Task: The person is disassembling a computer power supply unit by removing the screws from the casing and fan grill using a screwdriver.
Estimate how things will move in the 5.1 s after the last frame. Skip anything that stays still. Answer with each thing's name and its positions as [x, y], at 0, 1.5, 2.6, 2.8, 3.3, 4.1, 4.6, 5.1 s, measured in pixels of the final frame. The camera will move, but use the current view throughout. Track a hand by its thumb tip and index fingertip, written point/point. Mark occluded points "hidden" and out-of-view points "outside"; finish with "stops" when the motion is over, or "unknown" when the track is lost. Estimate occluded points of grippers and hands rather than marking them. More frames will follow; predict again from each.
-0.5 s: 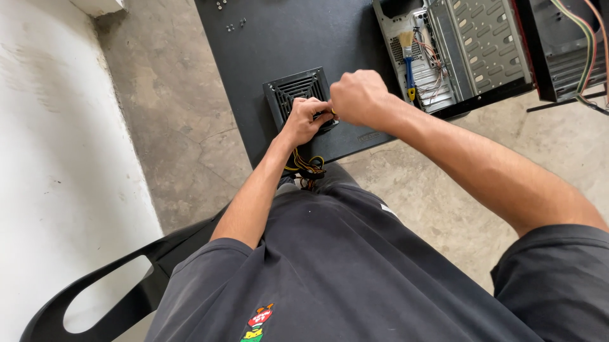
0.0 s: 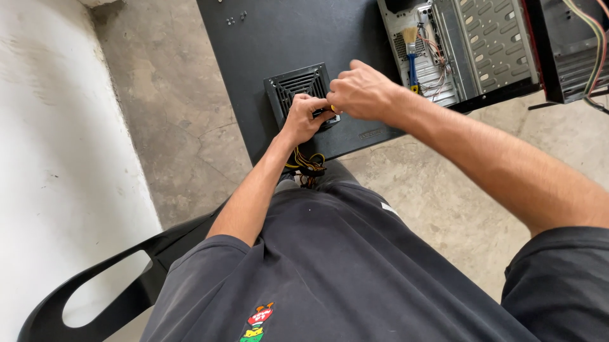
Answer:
yellow-handled screwdriver: [332, 108] [331, 110] [345, 108] [342, 110] [348, 108] [345, 107] [342, 116] [344, 112]
left hand: [338, 112]/[339, 110] [336, 112]/[337, 94] [338, 115]/[336, 101] [338, 115]/[334, 110] [342, 113]/[341, 105] [339, 113]/[343, 104] [340, 115]/[340, 110] [333, 111]/[336, 99]
right hand: [334, 107]/[344, 104] [322, 99]/[339, 85] [345, 97]/[335, 93] [339, 96]/[342, 92] [345, 90]/[349, 92] [342, 90]/[343, 88] [338, 100]/[321, 102] [323, 108]/[330, 92]

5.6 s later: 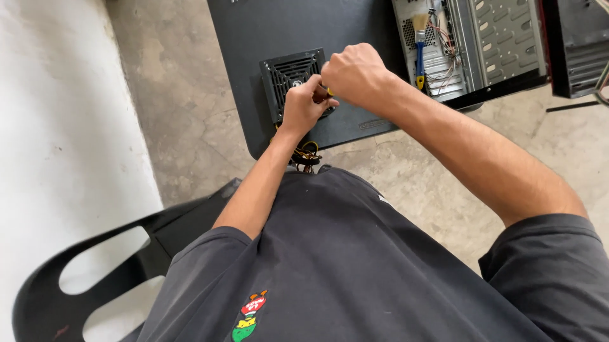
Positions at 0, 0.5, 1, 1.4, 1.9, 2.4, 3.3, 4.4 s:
yellow-handled screwdriver: [327, 93] [346, 103] [376, 92] [354, 97] [347, 51] stops
black power supply cover with fan grill: [296, 85] [296, 85] [296, 85] [296, 85] [293, 80] [293, 71] [282, 40] [271, 56]
left hand: [339, 102]/[326, 91] [341, 98]/[332, 77] [334, 99]/[302, 68] [273, 95]/[248, 92] [284, 85]/[259, 81] [283, 74]/[258, 69] [316, 81]/[326, 84] [306, 91]/[304, 98]
right hand: [340, 77]/[344, 84] [342, 85]/[326, 78] [349, 71]/[347, 67] [361, 105]/[361, 102] [330, 91]/[328, 83] [332, 90]/[336, 73] [328, 67]/[335, 49] [308, 88]/[307, 85]

